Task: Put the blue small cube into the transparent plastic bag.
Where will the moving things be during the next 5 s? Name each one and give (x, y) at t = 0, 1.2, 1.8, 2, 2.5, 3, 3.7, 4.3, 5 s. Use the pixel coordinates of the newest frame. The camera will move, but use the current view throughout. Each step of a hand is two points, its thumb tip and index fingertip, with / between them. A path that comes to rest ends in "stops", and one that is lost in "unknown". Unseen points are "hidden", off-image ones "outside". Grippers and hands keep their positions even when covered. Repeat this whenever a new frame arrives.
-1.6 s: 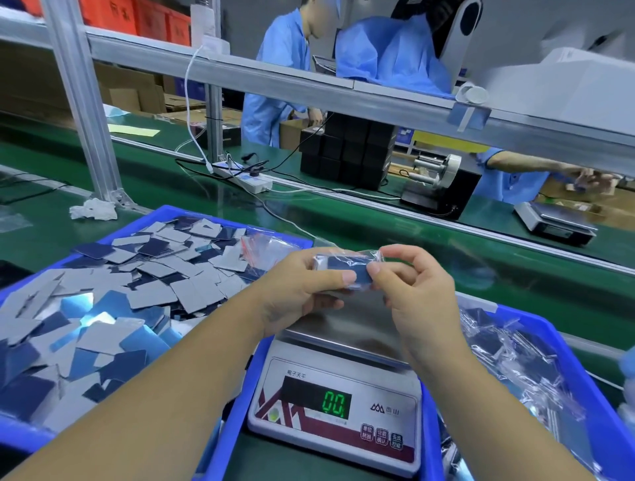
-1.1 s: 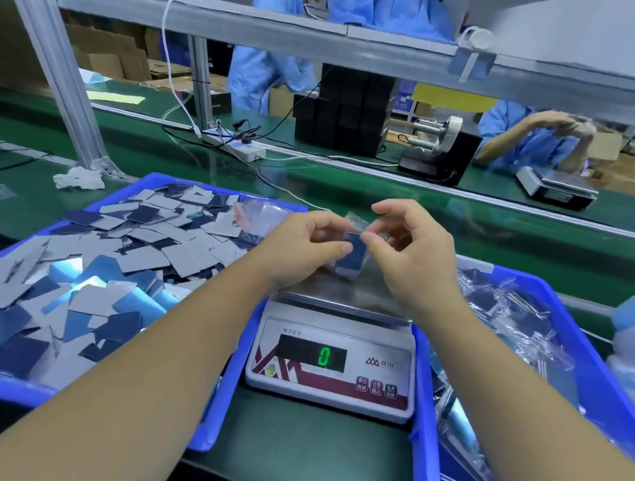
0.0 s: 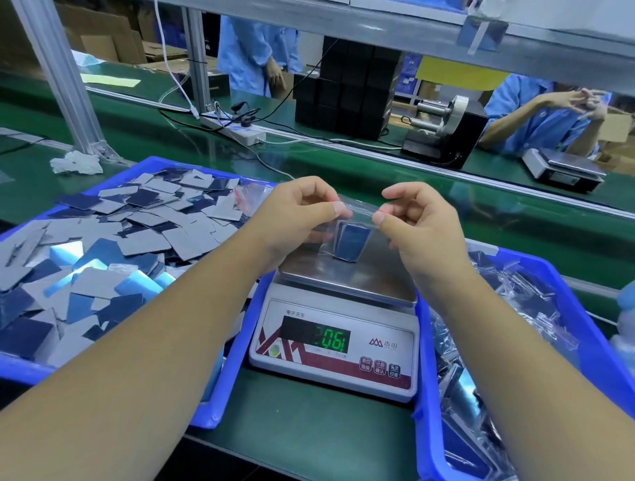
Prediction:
clear plastic bag with blue block: (350, 238) (351, 241) (350, 245) (349, 246) (349, 248) (349, 250) (349, 248) (355, 253) (355, 253)
left hand: (348, 209)/(342, 209) (347, 215)/(345, 213) (350, 216)/(346, 218) (350, 220)/(346, 218) (352, 220)/(351, 220) (354, 222)/(352, 223) (344, 223)/(338, 221) (328, 200)/(337, 207) (327, 198)/(336, 210)
right hand: (374, 215)/(382, 195) (367, 215)/(374, 196) (360, 219)/(369, 204) (359, 218)/(368, 208) (355, 223)/(363, 212) (355, 223)/(365, 211) (358, 225)/(383, 208) (378, 226)/(379, 220) (365, 235)/(368, 230)

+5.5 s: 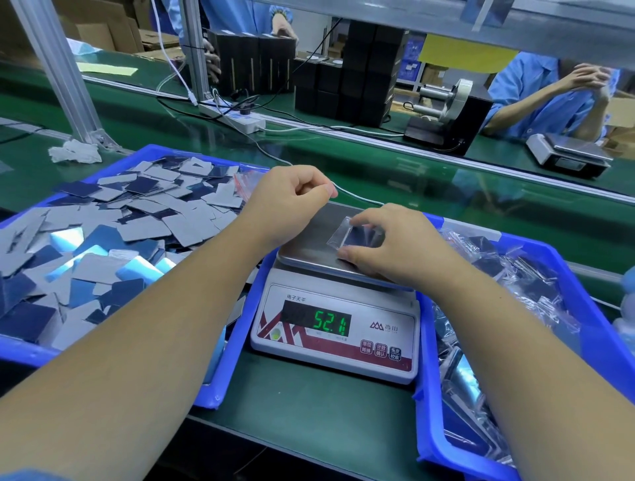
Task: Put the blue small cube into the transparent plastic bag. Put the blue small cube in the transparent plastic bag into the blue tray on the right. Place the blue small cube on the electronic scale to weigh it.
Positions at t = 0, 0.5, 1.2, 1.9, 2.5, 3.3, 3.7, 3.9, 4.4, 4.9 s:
clear plastic bag with blue block: (357, 237) (427, 203) hidden hidden hidden hidden hidden hidden hidden hidden
bunch of small blue and white tiles: hidden hidden hidden (175, 217) (160, 208) (202, 169) (250, 178) (302, 170) (352, 224) (338, 243)
left hand: (330, 188)/(338, 199) (335, 193)/(341, 206) (251, 95)/(269, 135) (146, 112)/(179, 154) (140, 113)/(171, 150) (216, 172)/(207, 130) (251, 199)/(250, 145) (298, 192)/(303, 145) (342, 225)/(331, 227) (322, 196)/(329, 204)
right hand: (336, 250)/(346, 226) (413, 202)/(422, 181) (364, 216)/(353, 219) (171, 234)/(163, 217) (132, 233)/(156, 217) (216, 179)/(211, 157) (253, 177)/(251, 164) (307, 169)/(304, 158) (368, 217)/(365, 204) (377, 220)/(370, 223)

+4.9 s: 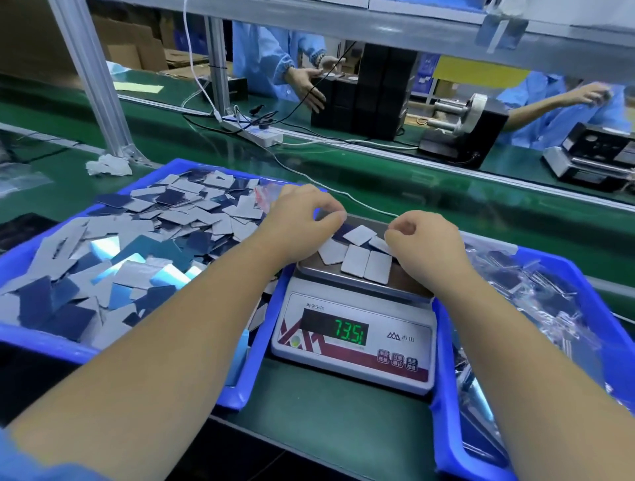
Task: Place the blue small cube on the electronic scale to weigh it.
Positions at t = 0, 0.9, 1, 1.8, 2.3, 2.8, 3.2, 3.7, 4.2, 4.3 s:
small white tile: hidden hidden hidden hidden (388, 228) (353, 226) hidden hidden hidden hidden
small white tile: hidden hidden hidden hidden hidden hidden (357, 260) (357, 260) (363, 254) (364, 249)
left hand: (340, 209)/(347, 217) (286, 208)/(303, 201) (278, 216)/(289, 210) (279, 243)/(278, 232) (281, 230)/(283, 219) (342, 221)/(358, 211) (275, 214)/(266, 223) (332, 214)/(346, 210) (349, 222)/(361, 222) (362, 234)/(372, 224)
right hand: (394, 232)/(387, 235) (401, 232)/(390, 235) (400, 232)/(389, 235) (372, 239)/(397, 249) (384, 224)/(400, 234) (352, 232)/(368, 225) (390, 234)/(396, 235) (364, 263)/(377, 242) (367, 268)/(383, 254) (367, 259)/(380, 252)

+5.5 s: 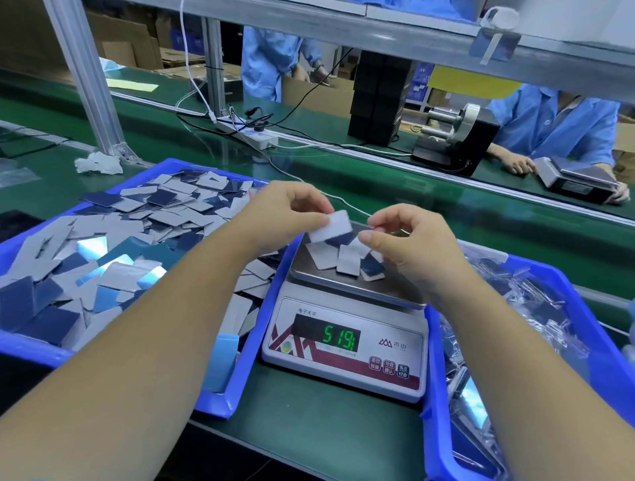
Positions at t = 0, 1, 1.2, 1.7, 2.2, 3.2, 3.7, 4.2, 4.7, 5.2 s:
bunch of small blue and white tiles: (346, 256) (351, 258) (352, 268) (347, 277) (354, 276) (352, 260) (356, 263) (369, 239) (379, 223) (365, 234)
left hand: (324, 221)/(331, 217) (342, 283)/(354, 233) (339, 293)/(355, 247) (342, 289)/(353, 248) (336, 265)/(348, 255) (342, 299)/(353, 236) (329, 263)/(341, 255) (356, 236)/(345, 246) (357, 208)/(349, 227) (361, 248)/(364, 233)
right hand: (358, 234)/(369, 227) (340, 302)/(348, 235) (342, 300)/(339, 249) (339, 298)/(334, 246) (349, 299)/(346, 258) (353, 299)/(350, 246) (359, 295)/(350, 261) (372, 249)/(371, 257) (374, 233)/(366, 232) (355, 236)/(370, 244)

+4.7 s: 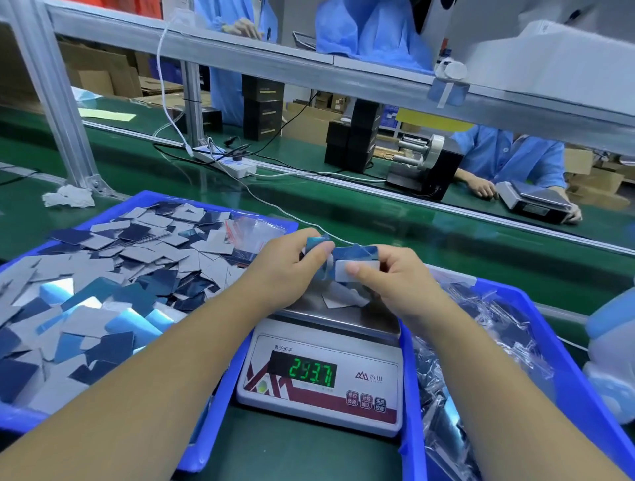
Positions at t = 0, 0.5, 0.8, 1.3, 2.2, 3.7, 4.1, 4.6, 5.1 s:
bunch of small blue and white tiles: (346, 264) (335, 272) (331, 274) (333, 271) (337, 276) (324, 269) (325, 270) (325, 271) (327, 276)
left hand: (329, 243)/(322, 260) (335, 281)/(338, 265) (329, 280)/(342, 271) (327, 273)/(334, 256) (329, 275)/(345, 253) (318, 261)/(326, 258) (317, 263)/(326, 260) (318, 263)/(326, 259) (318, 269)/(329, 266)
right hand: (347, 266)/(339, 266) (329, 269)/(344, 276) (327, 272)/(332, 259) (343, 276)/(339, 268) (348, 260)/(335, 255) (337, 306)/(349, 293) (338, 306)/(359, 307) (345, 309)/(364, 304) (374, 279)/(384, 283)

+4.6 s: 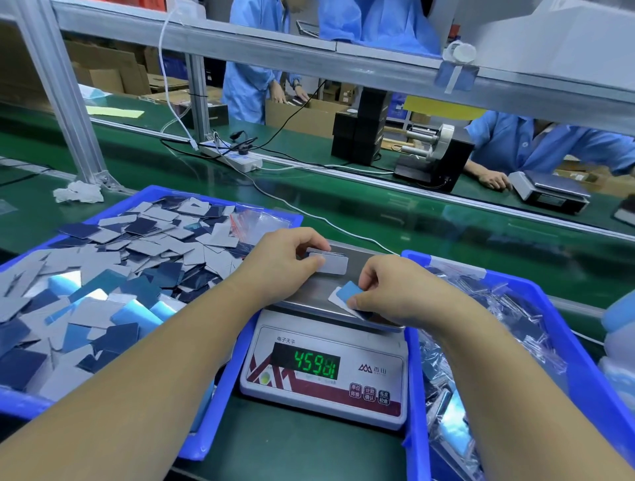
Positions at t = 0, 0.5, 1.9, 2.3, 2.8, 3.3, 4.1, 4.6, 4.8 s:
bunch of small blue and white tiles: (328, 263) (331, 268) (342, 278) (333, 270) (337, 267) (345, 263) (343, 279) stops
left hand: (321, 255)/(330, 251) (322, 261)/(332, 257) (339, 276)/(342, 265) (337, 273)/(334, 269) (331, 268)/(344, 249) (323, 262)/(354, 241) (270, 234)/(287, 225) (221, 245)/(227, 252) (224, 245)/(231, 251)
right hand: (349, 301)/(368, 296) (378, 270)/(388, 275) (348, 255)/(341, 271) (327, 268)/(337, 271) (335, 270)/(330, 254) (349, 268)/(334, 251) (359, 259)/(352, 255) (373, 262)/(365, 269) (365, 261)/(362, 270)

